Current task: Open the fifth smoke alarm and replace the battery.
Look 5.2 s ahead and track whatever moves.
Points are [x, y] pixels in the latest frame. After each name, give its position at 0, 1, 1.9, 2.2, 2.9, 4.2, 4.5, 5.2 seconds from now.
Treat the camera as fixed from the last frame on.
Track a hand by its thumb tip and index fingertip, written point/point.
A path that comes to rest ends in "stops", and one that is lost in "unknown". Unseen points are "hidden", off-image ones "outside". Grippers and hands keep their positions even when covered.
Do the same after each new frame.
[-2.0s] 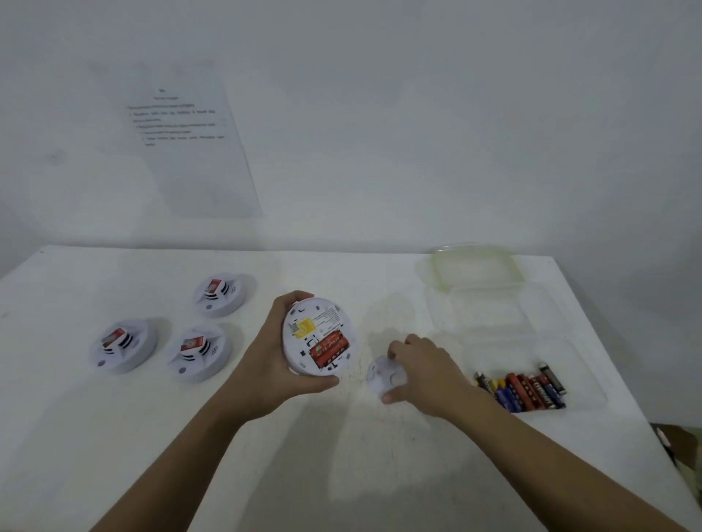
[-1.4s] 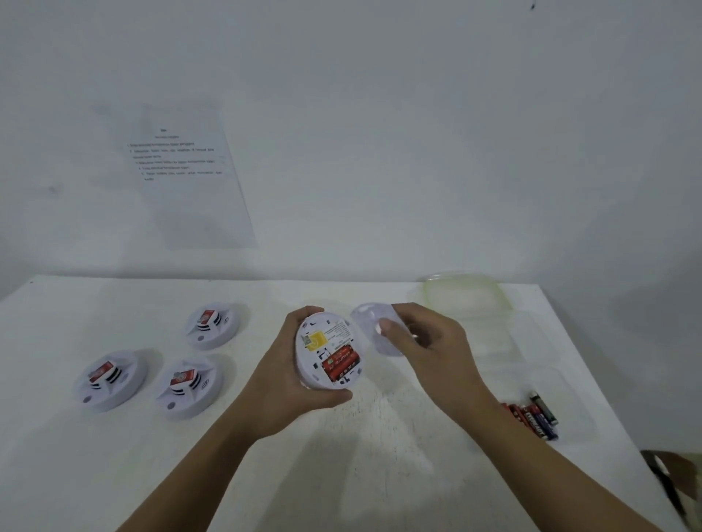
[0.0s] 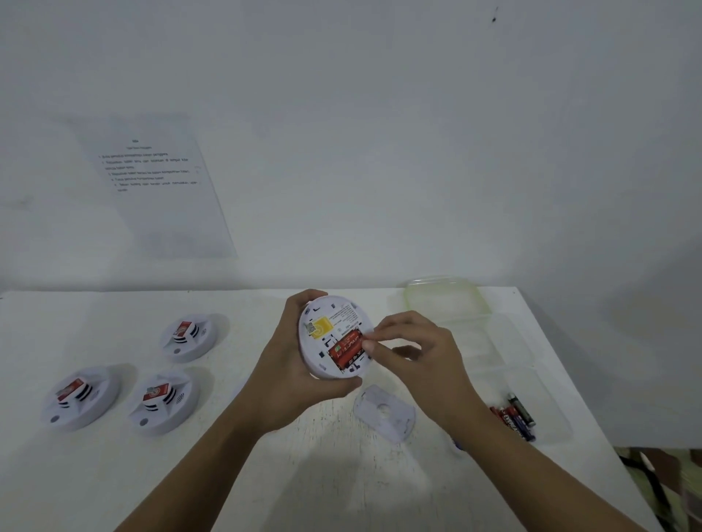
round white smoke alarm: [336, 338] [297, 372] [320, 361] [336, 349] [354, 334] [338, 326] [338, 328] [339, 321]
white plastic mounting plate: [385, 412] [375, 405] [348, 337] [345, 344] [364, 323] [345, 318] stops
left hand: [361, 379]/[334, 302] [320, 417]/[296, 338] [343, 400]/[321, 324] [346, 383]/[340, 325] [370, 378]/[355, 310] [347, 352]/[331, 298] [329, 353]/[322, 298] [365, 353]/[334, 287]
right hand: [368, 343]/[365, 334] [364, 411]/[375, 390] [334, 331]/[328, 321] [336, 353]/[328, 329] [349, 325]/[357, 299] [335, 334]/[336, 304] [328, 335]/[333, 309] [327, 324]/[347, 293]

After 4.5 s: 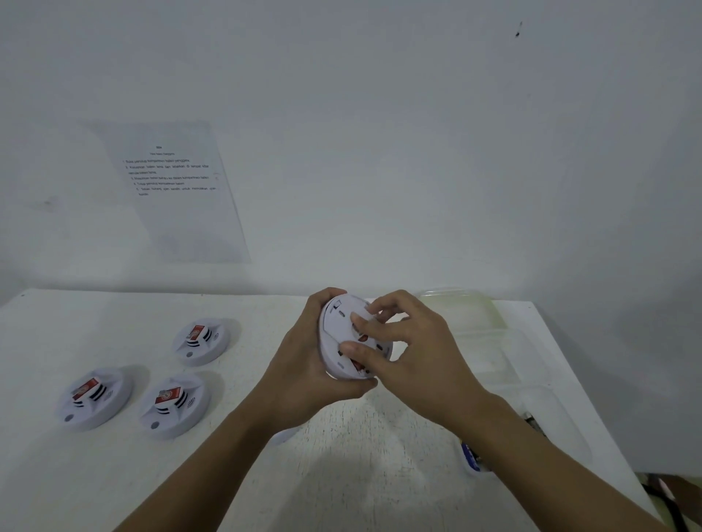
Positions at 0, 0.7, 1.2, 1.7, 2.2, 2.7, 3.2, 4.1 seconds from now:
left hand: [343, 364]/[336, 308] [381, 367]/[350, 297] [380, 372]/[351, 301] [375, 381]/[357, 311] [381, 387]/[365, 313] [377, 389]/[364, 315] [386, 379]/[365, 305] [365, 372]/[346, 314]
right hand: [344, 346]/[348, 320] [344, 336]/[363, 304] [341, 340]/[364, 316] [355, 356]/[362, 322] [357, 359]/[367, 326] [348, 357]/[360, 324] [342, 339]/[368, 317] [351, 347]/[368, 323]

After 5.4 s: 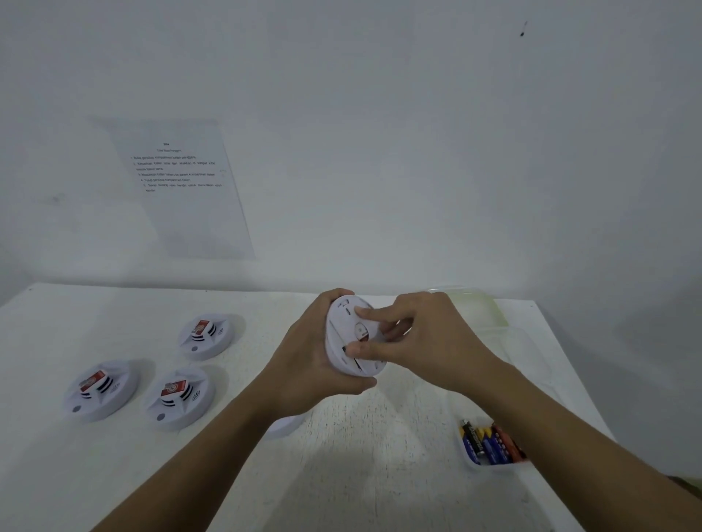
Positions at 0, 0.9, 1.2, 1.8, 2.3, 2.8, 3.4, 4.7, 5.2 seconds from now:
round white smoke alarm: [355, 337] [358, 322] [355, 322] [359, 324] [357, 333] [362, 335] [357, 332] [324, 330] [319, 332]
white plastic mounting plate: [361, 332] [363, 318] [360, 318] [365, 320] [362, 329] [369, 332] [368, 330] hidden hidden
left hand: [375, 374]/[363, 304] [381, 361]/[363, 283] [378, 359]/[359, 285] [385, 357]/[360, 290] [360, 362]/[349, 304] [377, 368]/[363, 299] [389, 372]/[359, 302] [329, 358]/[300, 297] [316, 368]/[303, 299]
right hand: [349, 349]/[354, 309] [369, 331]/[368, 289] [367, 329]/[370, 297] [354, 334]/[355, 303] [348, 339]/[345, 306] [354, 333]/[365, 300] [360, 317]/[366, 294] [336, 343]/[350, 310] [324, 385]/[335, 300]

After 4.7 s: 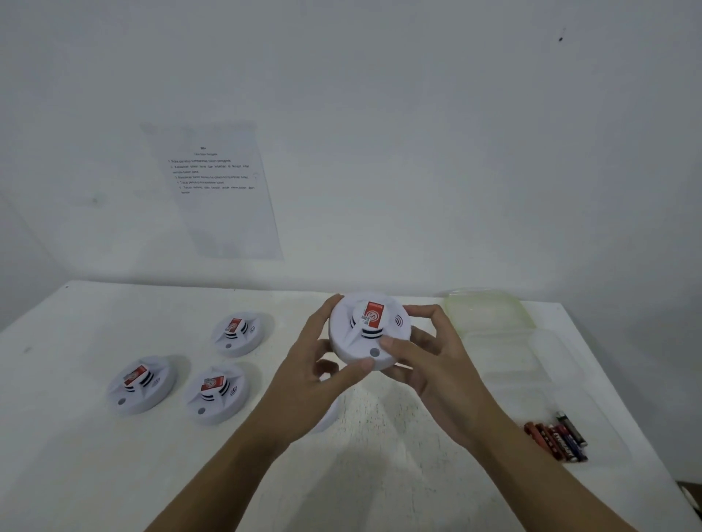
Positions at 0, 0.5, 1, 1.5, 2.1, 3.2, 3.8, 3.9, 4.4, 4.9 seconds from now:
round white smoke alarm: [370, 330] [363, 332] [362, 333] [362, 328] [364, 318] [359, 315] [361, 314] [361, 314] [355, 309] [347, 302]
left hand: [376, 358]/[346, 298] [361, 367]/[347, 300] [359, 362]/[347, 300] [358, 356]/[346, 293] [361, 349]/[346, 284] [354, 349]/[340, 283] [356, 350]/[344, 281] [356, 349]/[343, 280] [348, 342]/[338, 276] [339, 332]/[330, 271]
right hand: [383, 343]/[391, 311] [370, 384]/[378, 301] [364, 377]/[377, 305] [364, 370]/[378, 299] [370, 364]/[384, 290] [362, 358]/[377, 289] [361, 354]/[380, 285] [361, 352]/[378, 285] [354, 347]/[373, 282] [345, 336]/[364, 278]

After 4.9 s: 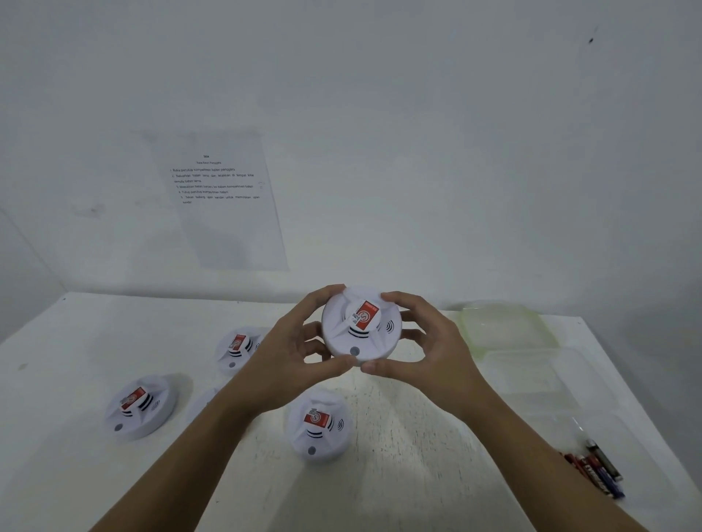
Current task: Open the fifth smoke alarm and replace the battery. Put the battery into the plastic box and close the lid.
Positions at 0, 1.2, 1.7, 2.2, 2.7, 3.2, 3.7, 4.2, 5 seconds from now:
round white smoke alarm: [362, 325] [349, 354] stops
clear box lid with green seal: [507, 328] [507, 328] [507, 328] [507, 328] [507, 328] [507, 327] [526, 288] [574, 351] [597, 461]
left hand: [355, 359]/[344, 291] [346, 373]/[343, 338] [360, 349]/[352, 325] [462, 328]/[459, 326] [469, 334]/[454, 317] [472, 333]/[453, 312] [482, 293]/[481, 277] [505, 345]/[508, 347] [550, 475]/[519, 422]
right hand: [362, 364]/[381, 299] [353, 380]/[360, 340] [399, 347]/[398, 329] [553, 315]/[555, 313] [542, 333]/[550, 311] [544, 337]/[553, 319] [570, 288]/[576, 276] [642, 336]/[634, 329] [633, 450]/[644, 430]

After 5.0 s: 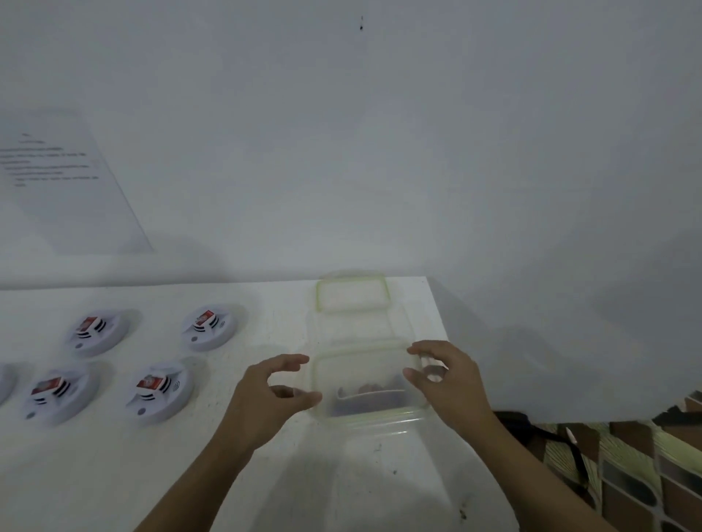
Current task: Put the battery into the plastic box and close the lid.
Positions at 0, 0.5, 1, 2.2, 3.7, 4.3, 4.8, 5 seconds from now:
clear box lid with green seal: [367, 382] [370, 395] [358, 420] [361, 416] [358, 425] stops
left hand: [323, 397]/[311, 359] [328, 408]/[318, 380] [309, 422]/[301, 389] [329, 397]/[329, 381] [350, 482]/[343, 411] [347, 409]/[340, 400] [316, 279]/[311, 280] [325, 285]/[311, 280]
right hand: [405, 372]/[408, 354] [409, 378]/[415, 359] [411, 410]/[400, 381] [395, 392]/[386, 368] [373, 473]/[367, 387] [379, 394]/[380, 382] [394, 278]/[397, 276] [387, 286]/[402, 279]

